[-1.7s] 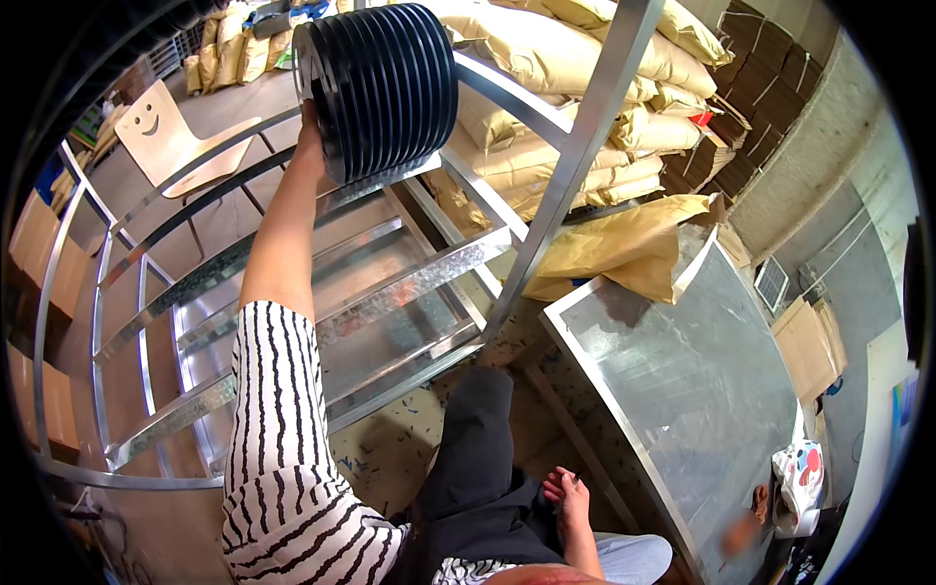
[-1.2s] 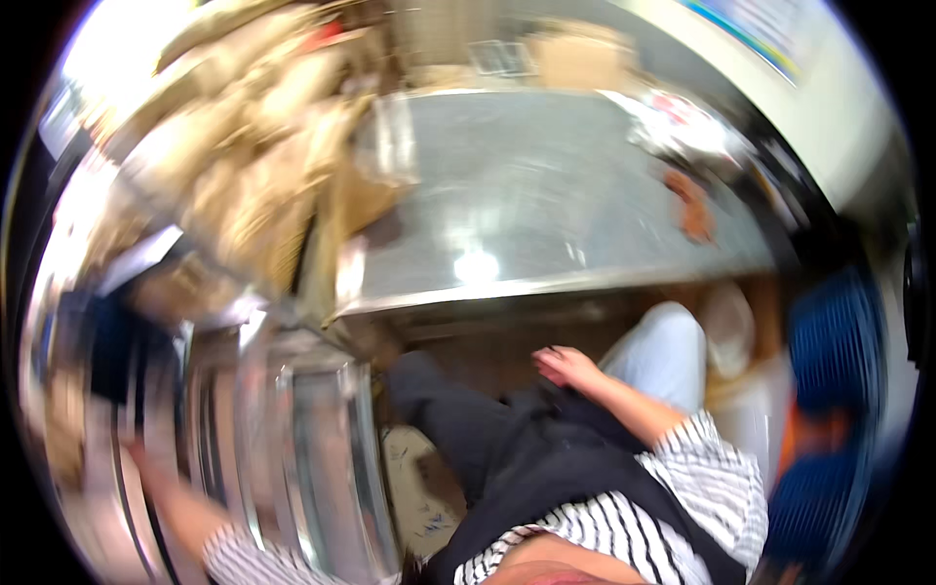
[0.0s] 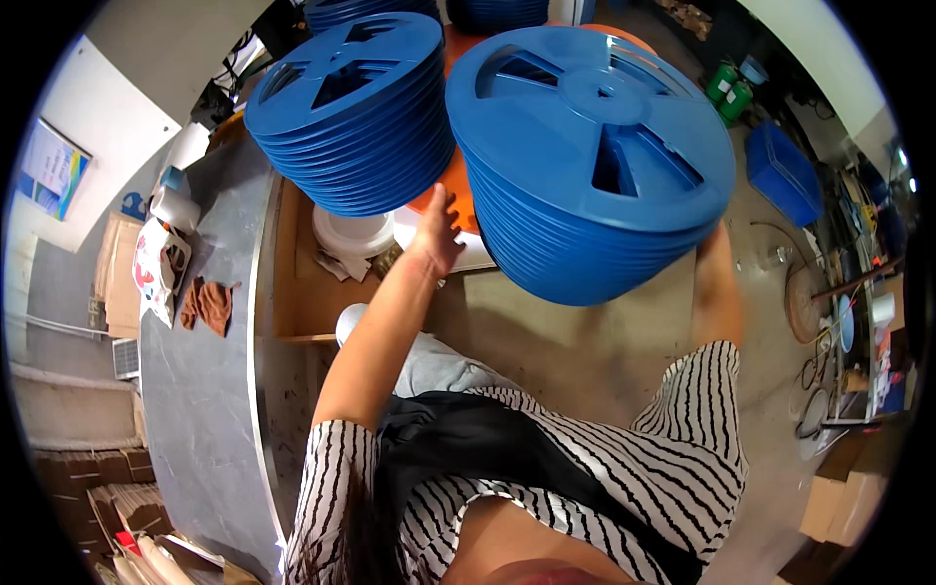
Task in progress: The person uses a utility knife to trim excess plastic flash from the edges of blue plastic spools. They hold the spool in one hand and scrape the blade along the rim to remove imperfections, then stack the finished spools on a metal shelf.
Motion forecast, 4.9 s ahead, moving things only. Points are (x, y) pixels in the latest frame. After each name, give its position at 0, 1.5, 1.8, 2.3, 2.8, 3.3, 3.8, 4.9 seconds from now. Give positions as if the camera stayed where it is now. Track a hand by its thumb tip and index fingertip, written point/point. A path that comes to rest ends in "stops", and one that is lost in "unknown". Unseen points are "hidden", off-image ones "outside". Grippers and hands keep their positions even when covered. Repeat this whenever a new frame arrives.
tall stack of blue plastic spools: (588, 167) (301, 362) (204, 411) (195, 430) (197, 436) (209, 442) stops
small bunch of blue plastic spools: hidden hidden hidden hidden hidden (163, 451) (123, 458) (176, 444)
utility knife: hidden hidden hidden hidden hidden (163, 368) (111, 345) (219, 423)
left hand: (438, 180)/(452, 197) (242, 451)/(258, 431) (195, 477)/(199, 455) (195, 487)/(199, 468) (188, 509)/(190, 487) (140, 497)/(147, 485) (90, 530)/(87, 505) (134, 458)/(151, 445)
right hand: (691, 183)/(687, 184) (378, 259)/(361, 253) (233, 329)/(228, 330) (208, 364)/(207, 369) (217, 346)/(219, 346) (153, 388)/(151, 371) (88, 350)/(85, 342) (194, 418)/(190, 389)

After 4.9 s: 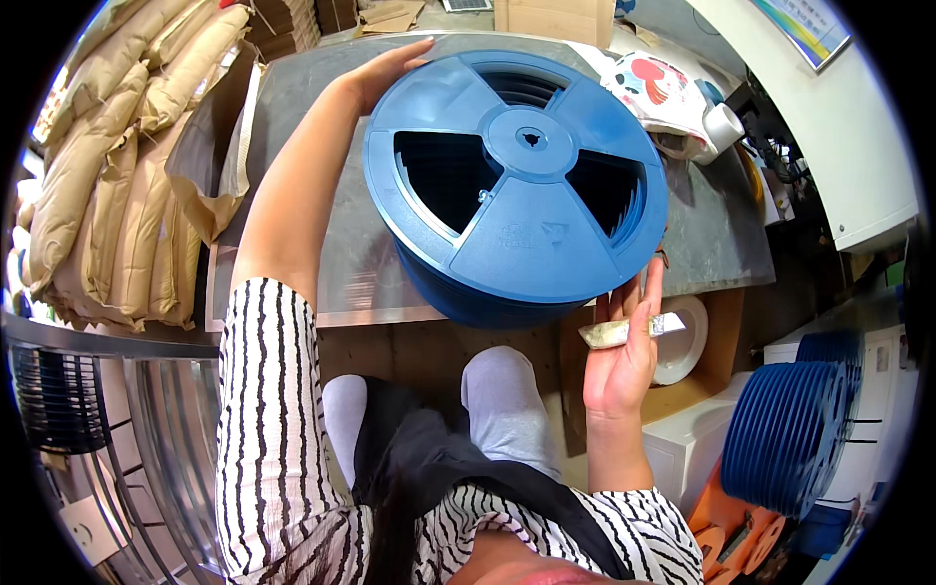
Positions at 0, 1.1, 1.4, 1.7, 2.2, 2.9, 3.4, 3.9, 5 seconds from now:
small bunch of blue plastic spools: (519, 168) (413, 385) (342, 468) (349, 480) (354, 464) (359, 444) (352, 464) (354, 471) (372, 450)
utility knife: (629, 331) (563, 391) (542, 408) (466, 409) (462, 385) outside (412, 560) (464, 478) (308, 329)
left hand: (436, 40)/(445, 72) (151, 413)/(183, 359) (235, 522)/(235, 486) (293, 540)/(294, 512) (276, 504)/(287, 486) (277, 476)/(279, 452) (268, 473)/(277, 451) (269, 474)/(282, 458) (275, 468)/(274, 443)
right hand: (650, 300)/(653, 260) (628, 321)/(617, 272) (503, 409)/(490, 360) (434, 422)/(419, 385) (431, 398)/(421, 372) outside/(384, 581) (406, 546)/(378, 564) (445, 463)/(413, 472) (321, 357)/(316, 349)

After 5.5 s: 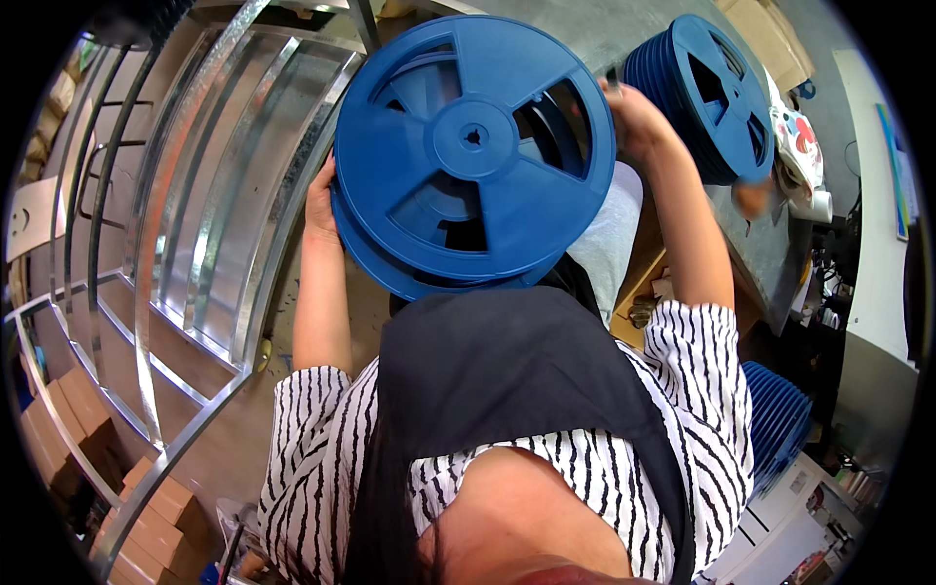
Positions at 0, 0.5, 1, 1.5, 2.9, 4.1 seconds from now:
small bunch of blue plastic spools: (471, 154) (458, 165) (454, 171) (436, 192) (445, 156) (476, 172)
utility knife: (613, 79) (590, 212) (594, 189) (563, 256) (580, 144) hidden
left hand: (337, 156)/(356, 137) (321, 164)/(347, 159) (315, 170)/(344, 162) (295, 180)/(341, 173) (344, 175)/(336, 171) (390, 135)/(380, 116)
right hand: (586, 91)/(581, 95) (565, 219)/(566, 220) (574, 177)/(573, 168) (537, 249)/(554, 215) (554, 142)/(567, 102) (571, 197)/(557, 192)

